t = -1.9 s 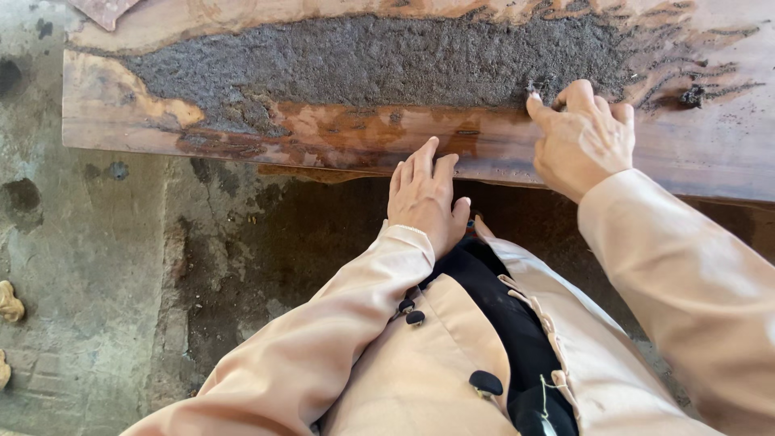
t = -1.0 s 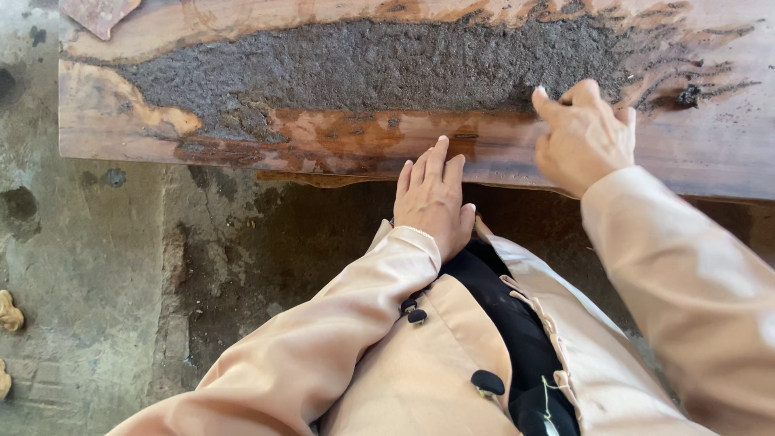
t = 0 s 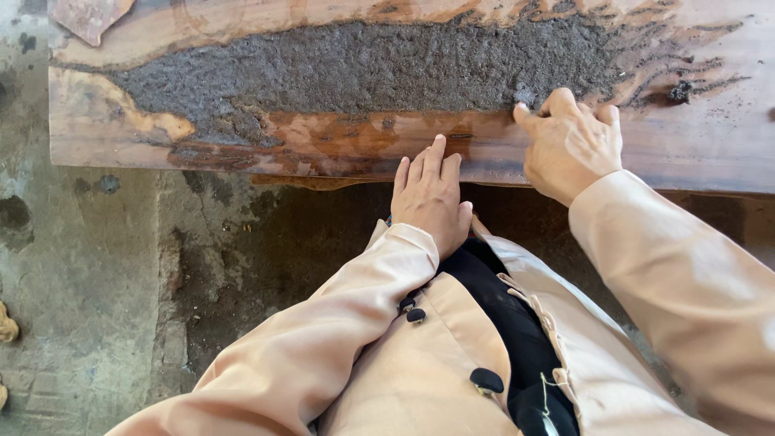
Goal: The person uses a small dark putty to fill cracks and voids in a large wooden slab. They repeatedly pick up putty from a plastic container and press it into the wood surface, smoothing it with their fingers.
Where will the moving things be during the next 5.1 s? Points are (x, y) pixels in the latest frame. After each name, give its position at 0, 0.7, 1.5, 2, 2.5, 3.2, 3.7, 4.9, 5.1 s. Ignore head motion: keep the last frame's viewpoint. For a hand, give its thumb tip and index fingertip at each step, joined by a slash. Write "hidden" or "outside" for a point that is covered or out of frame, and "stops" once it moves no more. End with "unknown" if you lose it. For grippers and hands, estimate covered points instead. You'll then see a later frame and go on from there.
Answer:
small lump of dark putty: (679, 92) (679, 92) (679, 92) (679, 92) (679, 92) (679, 92) (679, 92) (679, 92) (702, 30)
left hand: (468, 209)/(455, 155) (470, 202)/(459, 148) (476, 194)/(467, 139) (477, 194)/(466, 139) (471, 193)/(464, 138) (470, 186)/(463, 134) (467, 191)/(457, 131) (459, 168)/(458, 121) (465, 158)/(464, 116)
right hand: (542, 143)/(520, 109) (562, 126)/(540, 87) (553, 116)/(529, 81) (539, 115)/(524, 73) (558, 103)/(533, 80) (526, 125)/(510, 89) (520, 101)/(508, 68) (698, 85)/(715, 39) (708, 69)/(712, 27)

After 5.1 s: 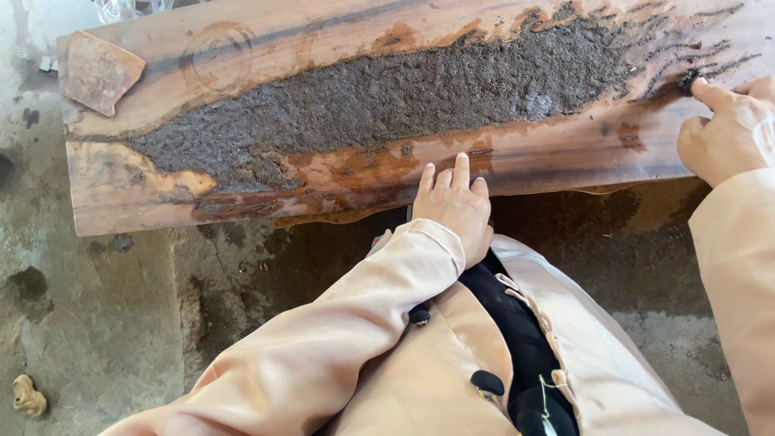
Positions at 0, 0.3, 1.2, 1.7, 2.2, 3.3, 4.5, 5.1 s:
left hand: (480, 226)/(473, 185) (479, 224)/(472, 187) (493, 229)/(491, 179) (499, 233)/(497, 181) (500, 232)/(497, 177) (496, 228)/(487, 179) (497, 226)/(487, 177) (498, 218)/(485, 167)
right hand: (700, 114)/(696, 74) (702, 103)/(690, 79) (554, 82)/(534, 36) (550, 74)/(530, 39) (544, 74)/(520, 43) (558, 73)/(543, 27) (547, 56)/(525, 12) (549, 57)/(517, 24)

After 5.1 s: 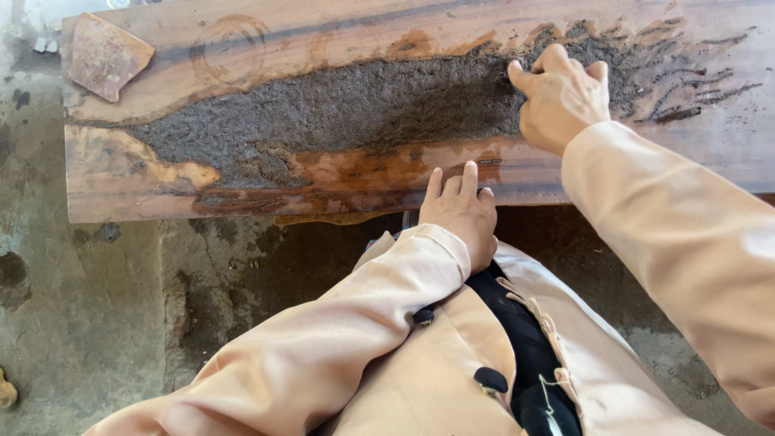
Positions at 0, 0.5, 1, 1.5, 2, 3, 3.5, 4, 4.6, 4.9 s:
left hand: (488, 237)/(479, 191) (490, 235)/(487, 190) (494, 233)/(487, 189) (497, 236)/(494, 187) (502, 234)/(499, 186) (501, 235)/(499, 188) (511, 237)/(509, 189) (518, 238)/(522, 196) (533, 245)/(536, 199) (538, 243)/(537, 200)
right hand: (539, 99)/(513, 68) (553, 93)/(530, 60) (573, 66)/(547, 31) (561, 97)/(535, 68) (570, 111)/(544, 86) (454, 87)/(451, 74) (489, 124)/(464, 102) (506, 130)/(477, 102) (525, 130)/(501, 112) (513, 142)/(482, 108)

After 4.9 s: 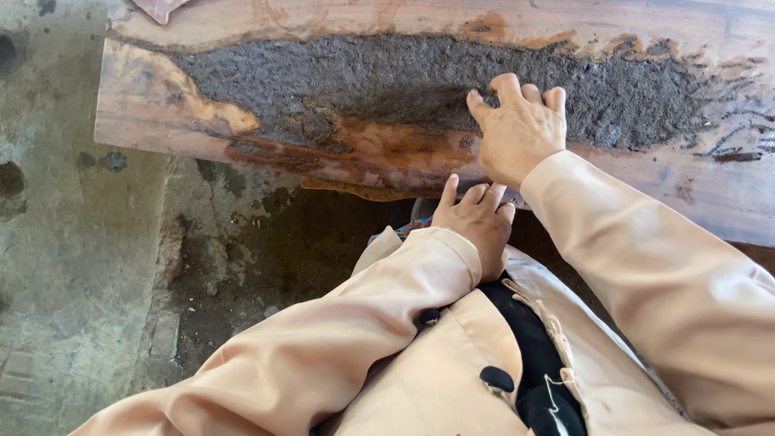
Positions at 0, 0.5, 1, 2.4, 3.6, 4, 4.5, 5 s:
left hand: (496, 247)/(507, 204) (495, 249)/(504, 207) (496, 245)/(504, 201) (505, 244)/(515, 201) (506, 245)/(515, 202) (505, 240)/(516, 199) (509, 240)/(522, 196) (510, 242)/(523, 201)
right hand: (494, 140)/(471, 100) (508, 143)/(483, 120) (513, 129)/(475, 100) (524, 137)/(487, 101) (528, 126)/(480, 91) (530, 116)/(485, 86) (543, 118)/(503, 85) (535, 125)/(487, 94)

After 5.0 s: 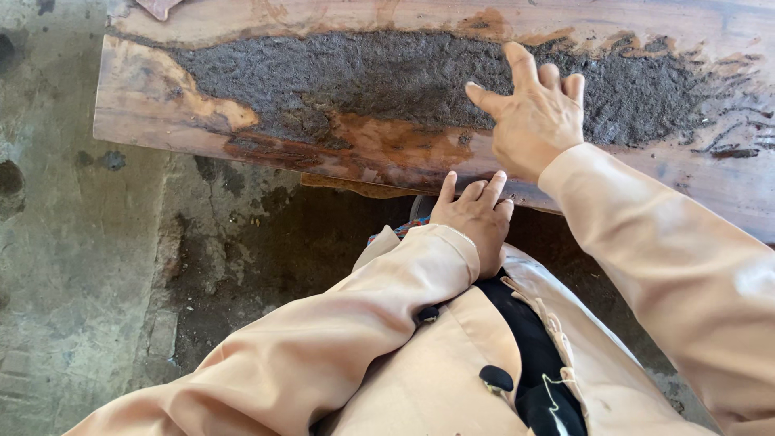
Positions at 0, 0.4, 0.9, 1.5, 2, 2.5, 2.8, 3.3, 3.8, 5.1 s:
right hand: (516, 125)/(469, 93) (500, 132)/(458, 103) (506, 136)/(457, 108) (484, 135)/(441, 106) (492, 126)/(453, 89) (507, 124)/(473, 76) (530, 108)/(485, 66) (541, 92)/(494, 48) (547, 99)/(500, 58) (550, 96)/(504, 47)

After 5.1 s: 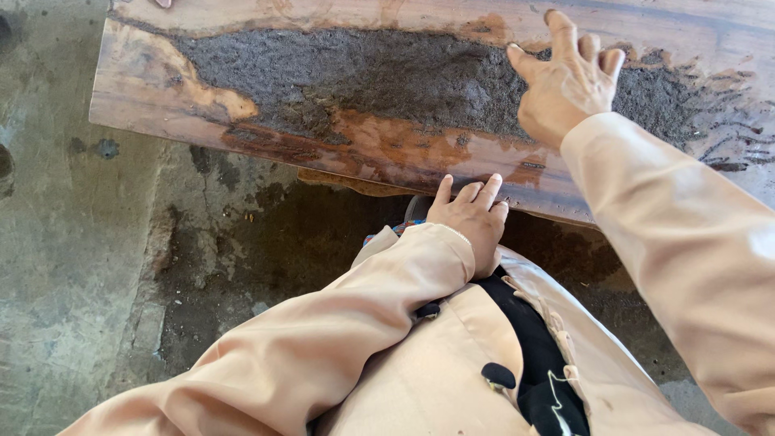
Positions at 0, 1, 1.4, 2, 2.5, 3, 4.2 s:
left hand: (491, 249)/(501, 202) (485, 241)/(501, 200) (491, 246)/(501, 200) (485, 243)/(500, 197) (494, 234)/(510, 189) (490, 243)/(505, 198) (484, 250)/(488, 210)
right hand: (550, 105)/(507, 55) (525, 99)/(473, 58) (496, 142)/(455, 113) (470, 144)/(438, 116) (460, 141)/(431, 123) (539, 166)/(499, 138) (552, 153)/(535, 115)

